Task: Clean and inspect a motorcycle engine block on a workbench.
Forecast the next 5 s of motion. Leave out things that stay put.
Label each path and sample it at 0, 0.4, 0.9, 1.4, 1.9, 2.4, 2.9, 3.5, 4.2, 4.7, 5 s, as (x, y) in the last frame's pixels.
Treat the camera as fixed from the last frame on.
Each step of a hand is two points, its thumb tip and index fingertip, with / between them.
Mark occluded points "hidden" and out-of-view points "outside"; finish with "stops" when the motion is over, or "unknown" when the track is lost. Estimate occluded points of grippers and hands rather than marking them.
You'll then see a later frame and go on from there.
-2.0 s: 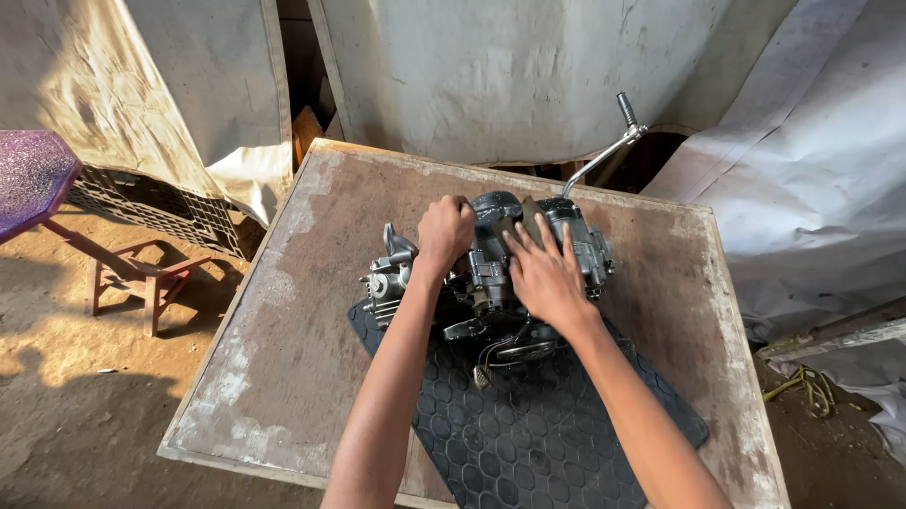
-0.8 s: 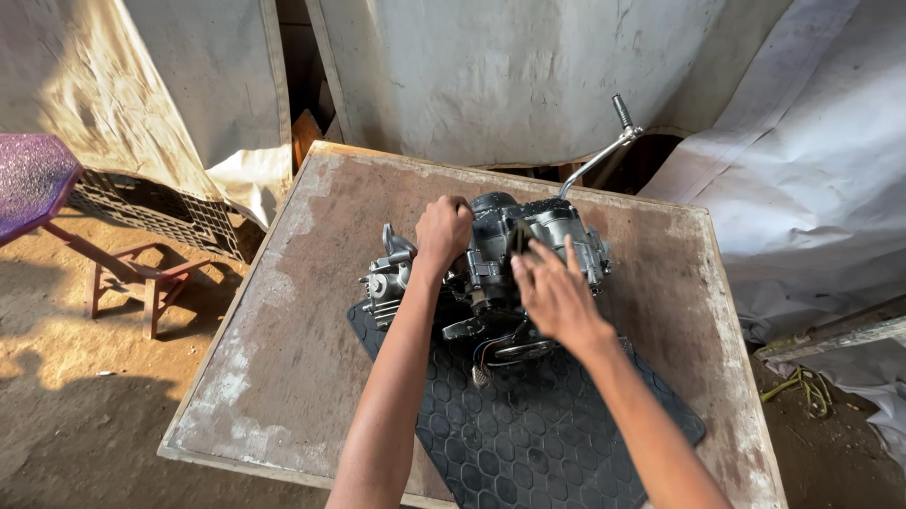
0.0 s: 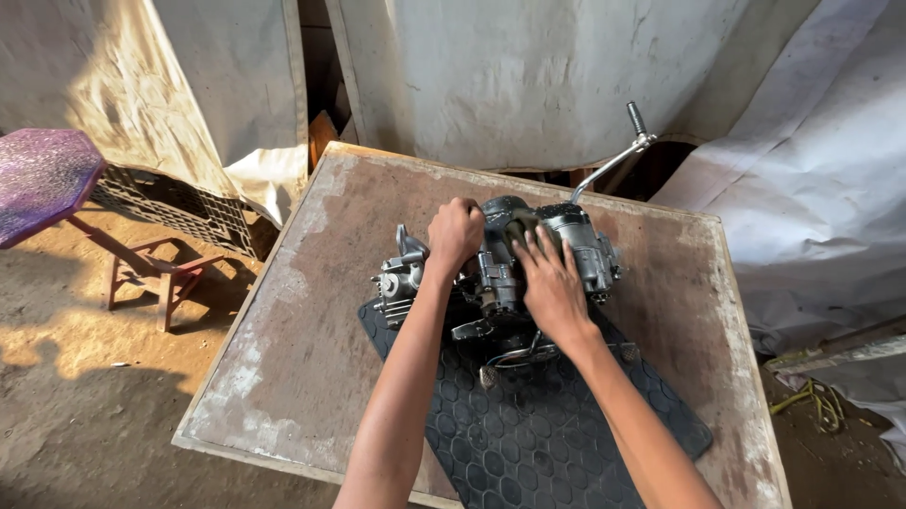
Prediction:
dark olive cleaning rag: (520, 230) (536, 261) (510, 207) (517, 219) (533, 263) (510, 204) (513, 225) (528, 254) (507, 221) (533, 267) (525, 242)
right hand: (533, 275)/(516, 243) (549, 316)/(532, 276) (507, 238)/(500, 216) (523, 258)/(508, 236) (524, 310)/(530, 282) (508, 241)/(509, 222) (507, 255)/(512, 243) (521, 290)/(527, 268) (506, 251)/(510, 235) (513, 313)/(526, 284) (508, 280)/(518, 260)

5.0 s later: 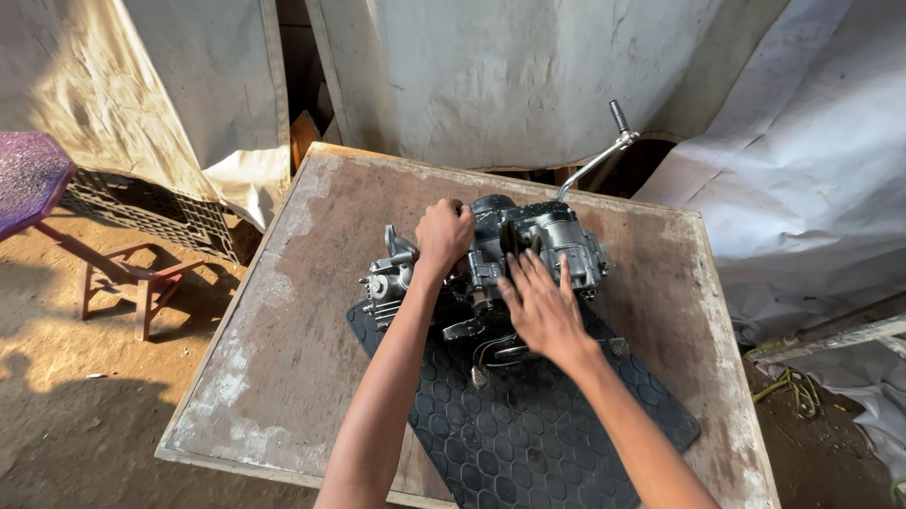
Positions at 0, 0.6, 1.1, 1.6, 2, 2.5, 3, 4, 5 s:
dark olive cleaning rag: (517, 242) (500, 196) (520, 253) (509, 240) (494, 195) (508, 230) (525, 262) (507, 227) (499, 200)
right hand: (501, 280)/(509, 260) (484, 221)/(493, 211) (498, 286)/(514, 268) (496, 273)/(509, 258) (487, 227)/(491, 209) (499, 266)/(507, 250) (515, 291)/(519, 273) (496, 260)/(508, 246) (483, 227)/(497, 218)

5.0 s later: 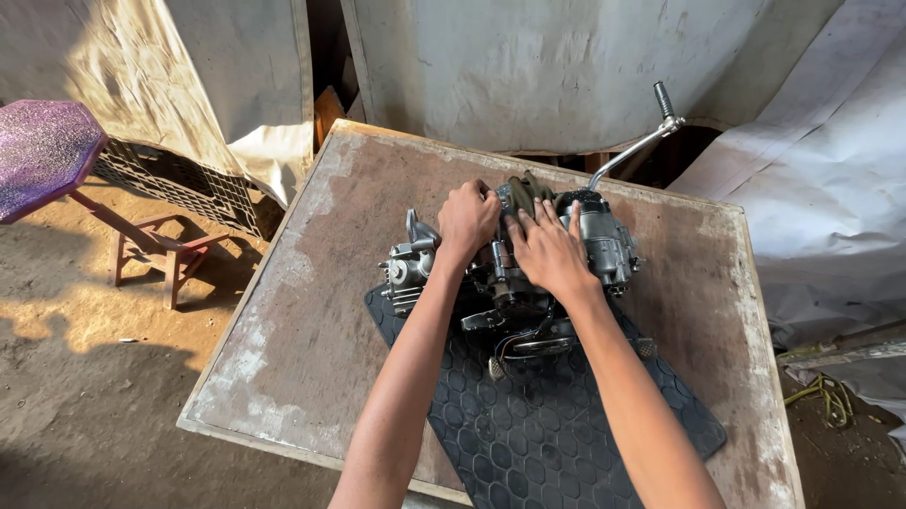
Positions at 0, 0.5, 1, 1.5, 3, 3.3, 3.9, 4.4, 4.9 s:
dark olive cleaning rag: (525, 194) (548, 241) (541, 231) (529, 206) (532, 216) (550, 264) (523, 204) (530, 219) (548, 259)
right hand: (507, 222)/(522, 213) (522, 291)/(541, 261) (520, 278)/(539, 249) (515, 231)/(524, 220) (515, 250)/(530, 235) (522, 308)/(544, 280) (505, 236)/(527, 223) (505, 271)/(530, 238) (514, 309)/(544, 279)

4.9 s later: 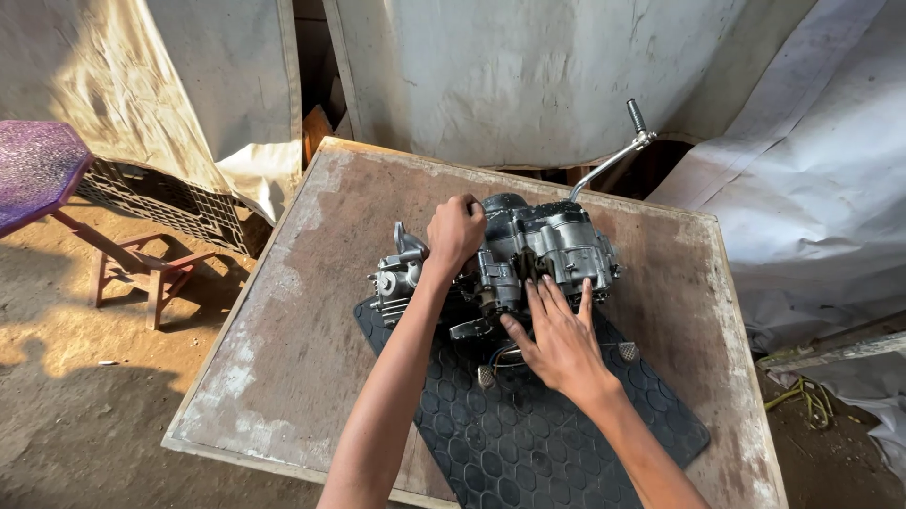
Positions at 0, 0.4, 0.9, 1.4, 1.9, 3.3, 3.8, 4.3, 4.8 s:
dark olive cleaning rag: (531, 267) (510, 219) (513, 224) (531, 267) (507, 213) (510, 212) (518, 221) (531, 268) (513, 214)
right hand: (499, 316)/(529, 287) (500, 251)/(511, 236) (509, 254)/(510, 243) (511, 310)/(526, 284) (496, 235)/(504, 223) (496, 241)/(512, 224) (503, 257)/(513, 245) (513, 312)/(530, 285) (494, 242)/(512, 231)

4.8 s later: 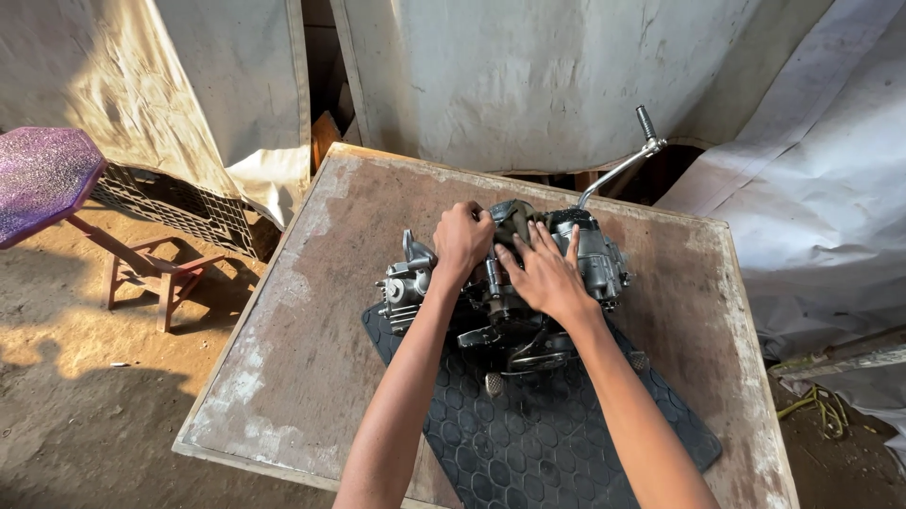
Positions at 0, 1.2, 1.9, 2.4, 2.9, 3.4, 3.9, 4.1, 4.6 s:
dark olive cleaning rag: (520, 222) (582, 249) (561, 221) (569, 221) (569, 223) stops
left hand: (481, 215)/(484, 220) (481, 216)/(484, 222) (478, 214)/(482, 221) (480, 221)/(481, 221) (492, 254)/(501, 227) (488, 250)/(499, 226) (492, 247)/(502, 224) stops
right hand: (500, 250)/(518, 239) (601, 261)/(587, 246) (563, 207)/(559, 197) (573, 212)/(566, 210) (574, 209)/(569, 207) (577, 208)/(573, 208) (581, 213)/(578, 214) stops

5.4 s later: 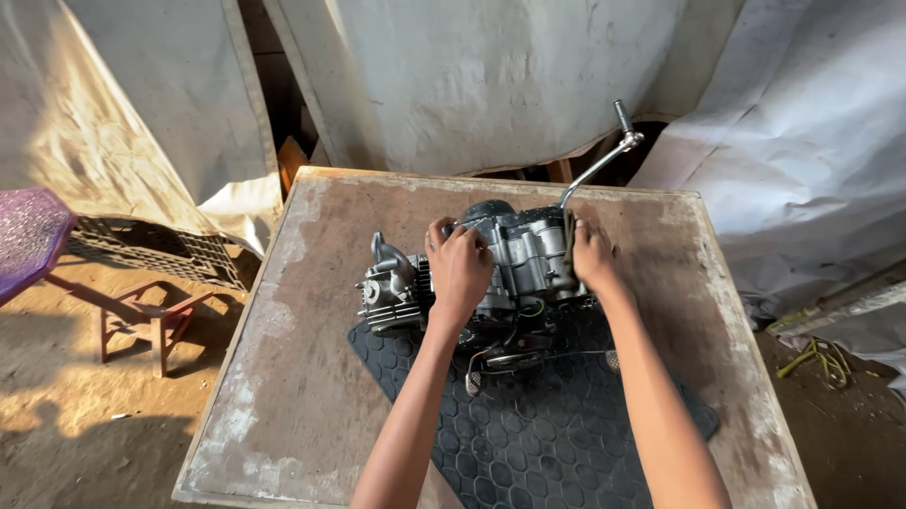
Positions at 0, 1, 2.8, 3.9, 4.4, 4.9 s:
dark olive cleaning rag: (571, 233) (598, 275) (599, 319) (590, 319) stops
right hand: (579, 225)/(583, 221) (607, 276)/(604, 261) (598, 319)/(599, 301) (589, 315)/(591, 307) stops

